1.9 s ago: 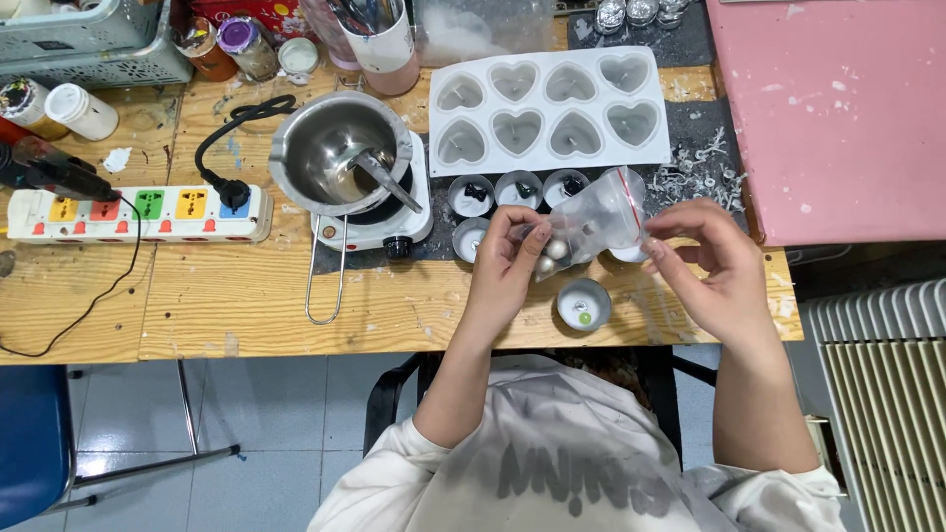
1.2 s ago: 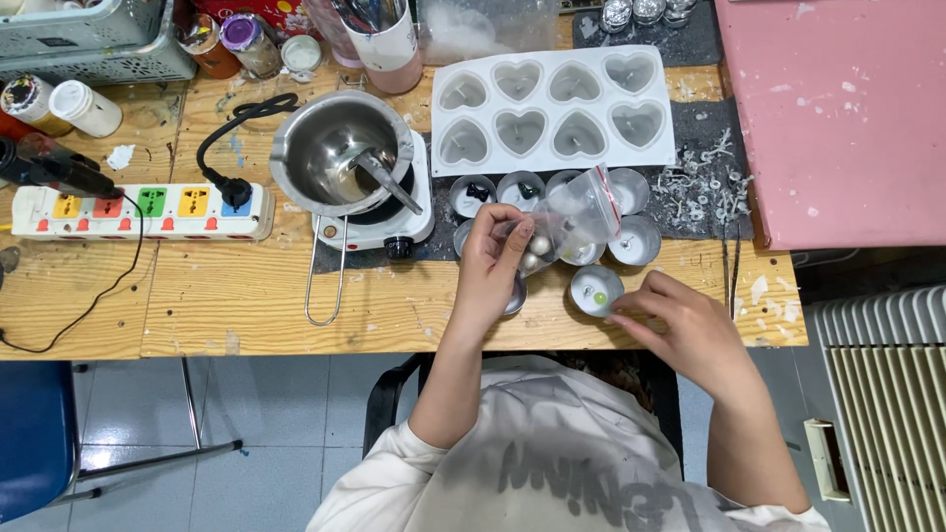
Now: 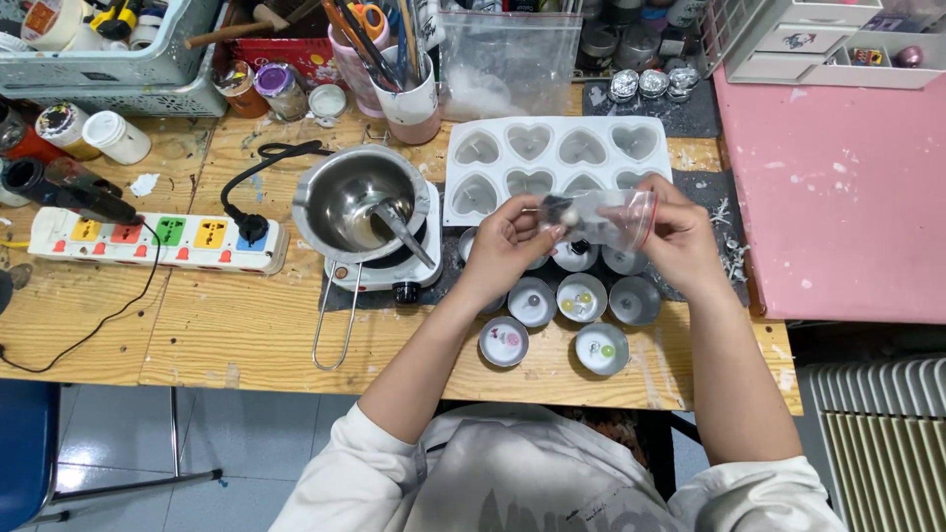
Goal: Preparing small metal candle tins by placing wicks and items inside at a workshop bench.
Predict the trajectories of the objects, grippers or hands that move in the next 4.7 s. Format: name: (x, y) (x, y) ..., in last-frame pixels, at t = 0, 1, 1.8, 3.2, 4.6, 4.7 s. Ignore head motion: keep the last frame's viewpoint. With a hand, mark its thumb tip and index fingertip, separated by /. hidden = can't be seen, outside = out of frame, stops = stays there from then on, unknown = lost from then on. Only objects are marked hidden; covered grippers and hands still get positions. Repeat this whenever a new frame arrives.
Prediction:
clear zip bag of beads: (599, 217) (567, 208) (549, 199) (566, 208) (604, 239) (608, 242)
small black bow charm: hidden (632, 204) (647, 227) (625, 249) hidden hidden
left hand: (556, 233)/(552, 206) (534, 224)/(536, 204) (513, 216)/(522, 198) (525, 222)/(534, 205) (567, 251)/(571, 214) (569, 251)/(570, 224)
right hand: (618, 233)/(607, 209) (645, 207)/(649, 197) (664, 234)/(663, 222) (642, 257)/(634, 249) (634, 253)/(626, 235) (626, 258)/(615, 237)

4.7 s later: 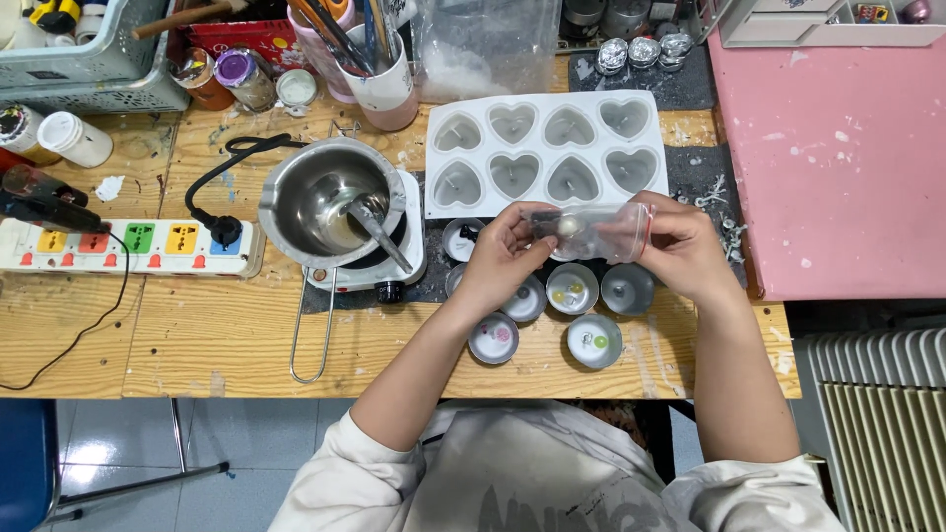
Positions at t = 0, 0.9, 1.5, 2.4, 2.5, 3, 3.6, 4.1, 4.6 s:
clear zip bag of beads: (594, 232) (587, 244) (567, 208) (569, 202) (570, 202) (568, 203) (570, 202) (573, 204) (590, 232)
small gray bead: hidden hidden (656, 263) (618, 300) (618, 301) (617, 305) (615, 303) stops
left hand: (554, 242)/(555, 214) (564, 251)/(550, 217) (536, 223)/(524, 198) (535, 218)/(522, 191) (535, 218)/(520, 191) (534, 219)/(522, 190) (535, 218)/(522, 190) (536, 219)/(525, 193) (540, 220)/(548, 202)
right hand: (614, 249)/(602, 228) (600, 263)/(586, 248) (663, 271)/(669, 250) (637, 325)/(624, 304) (637, 326)/(624, 306) (632, 324)/(625, 314) (631, 328)/(620, 303) (632, 322)/(627, 301) (652, 265)/(653, 245)

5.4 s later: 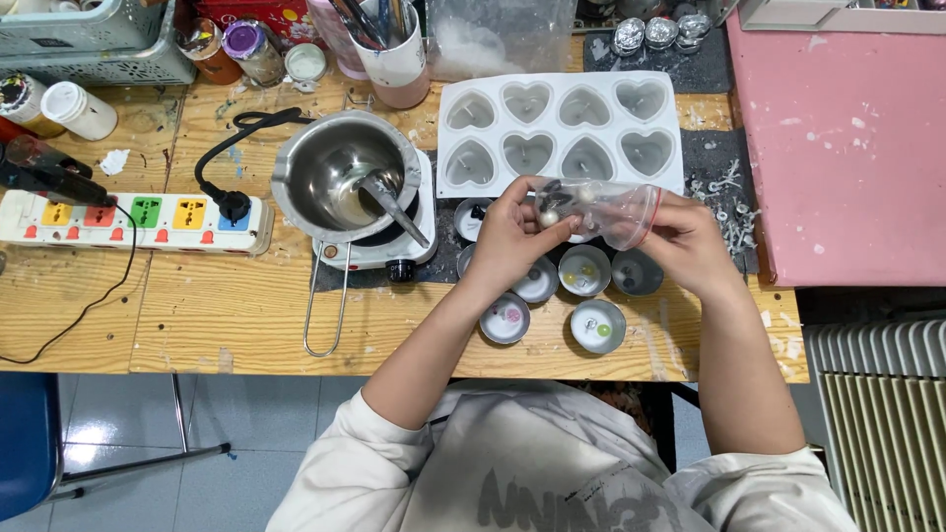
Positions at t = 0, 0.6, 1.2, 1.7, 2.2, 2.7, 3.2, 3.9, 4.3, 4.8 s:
clear zip bag of beads: (599, 211) (597, 212) (561, 144) (566, 146) (575, 155) (591, 170) (598, 190) (604, 201) (604, 207) (598, 206)
left hand: (573, 224)/(559, 193) (584, 229)/(563, 189) (540, 180)/(526, 158) (544, 179)/(530, 157) (530, 168)/(538, 158) (536, 174)/(555, 166) (542, 180)/(566, 175) (556, 203)/(576, 175) (561, 207)/(568, 201) (562, 210)/(562, 207)
right hand: (620, 234)/(611, 211) (612, 229)/(612, 215) (556, 291)/(552, 282) (542, 292)/(539, 288) (612, 212)/(612, 207) (674, 163)/(660, 159) (634, 203)/(619, 185) (627, 210)/(614, 189) (612, 216)/(608, 198) (607, 211)/(592, 192)

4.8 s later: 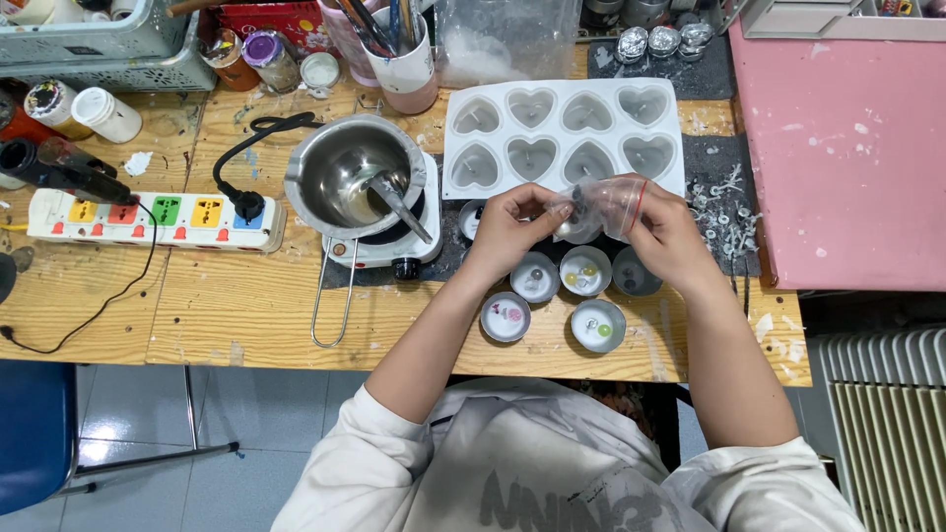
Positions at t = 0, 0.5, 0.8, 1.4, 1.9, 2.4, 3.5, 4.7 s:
clear zip bag of beads: (600, 208) (594, 210) (595, 207) (599, 203) (595, 194) (575, 176) (501, 229) (460, 317)
small black bow charm: hidden (576, 195) (578, 198) (584, 201) (611, 179) (646, 164) (589, 198) (517, 229)
left hand: (565, 212)/(565, 209) (557, 203)/(563, 197) (556, 199)/(556, 200) (562, 215)/(565, 172) (553, 194)/(555, 189) (535, 181)/(541, 175) (457, 237)/(474, 214) (437, 298)/(445, 287)
right hand: (609, 213)/(594, 194) (597, 216)/(582, 187) (594, 213)/(595, 194) (599, 209)/(602, 193) (629, 185)/(632, 178) (661, 168)/(665, 162) (609, 207)/(608, 184) (541, 241)/(534, 229)

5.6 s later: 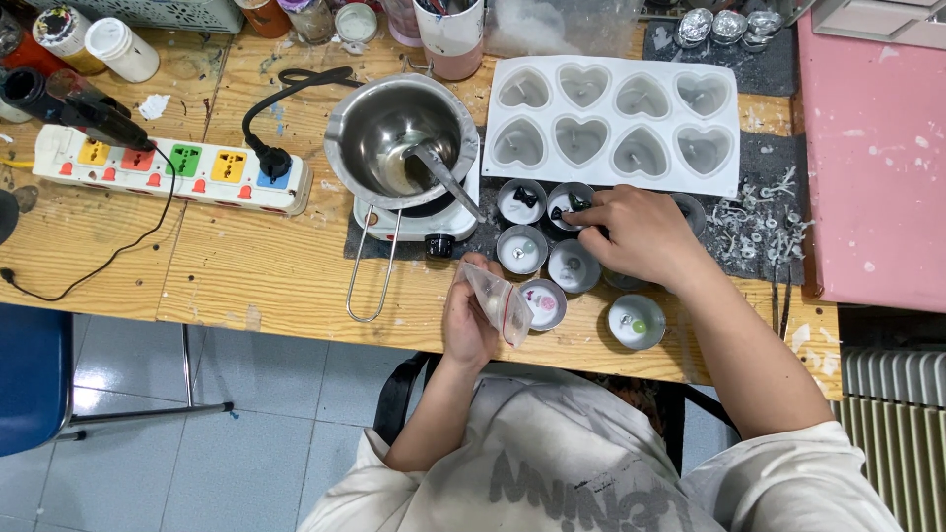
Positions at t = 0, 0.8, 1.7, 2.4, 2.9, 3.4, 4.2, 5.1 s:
clear zip bag of beads: (497, 301) (496, 299) (618, 180) (642, 184) (643, 183) (646, 183) (641, 177) (640, 174)
left hand: (474, 280)/(482, 267) (475, 280)/(483, 266) (563, 191)/(565, 172) (598, 176)/(606, 165) (596, 178)/(610, 164) (601, 175)/(614, 162) (593, 172)/(609, 156) (592, 165)/(611, 149)
right hand: (587, 233)/(573, 221) (597, 224)/(574, 208) (722, 197)/(698, 185) (672, 207)/(654, 178) (673, 205)/(662, 178) (660, 201)/(662, 176) (702, 184)/(691, 167) (694, 181)/(698, 163)

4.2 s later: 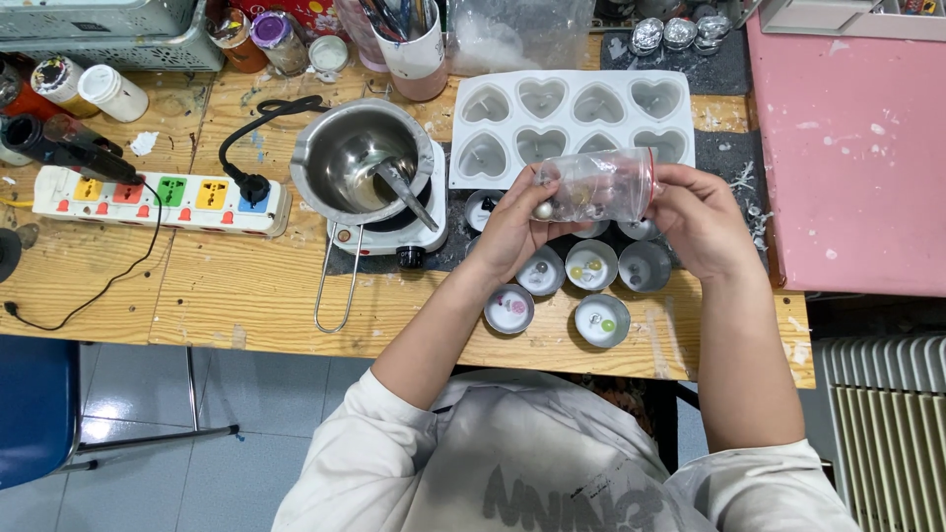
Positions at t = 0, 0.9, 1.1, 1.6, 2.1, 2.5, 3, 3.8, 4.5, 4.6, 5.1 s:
clear zip bag of beads: (596, 186) (592, 184) (594, 183) (602, 194) (622, 187) (613, 197) (616, 196) (605, 206) (615, 200) (613, 201) (608, 208)
left hand: (549, 185)/(564, 168) (546, 178)/(565, 162) (549, 178)/(568, 166) (555, 200)/(568, 179) (568, 193)/(577, 174) (574, 209)/(574, 178) (577, 210)/(577, 186) (569, 199)/(575, 194) (579, 212)/(586, 192) (576, 211)/(584, 199) (565, 208)/(571, 195)
right hand: (655, 189)/(643, 174) (645, 187)/(645, 171) (640, 195)/(638, 177) (620, 201)/(617, 170) (626, 199)/(623, 172) (618, 214)/(609, 188) (622, 213)/(609, 191) (615, 229)/(602, 212) (624, 215)/(616, 192) (622, 220)/(616, 189) (617, 228)/(602, 206)

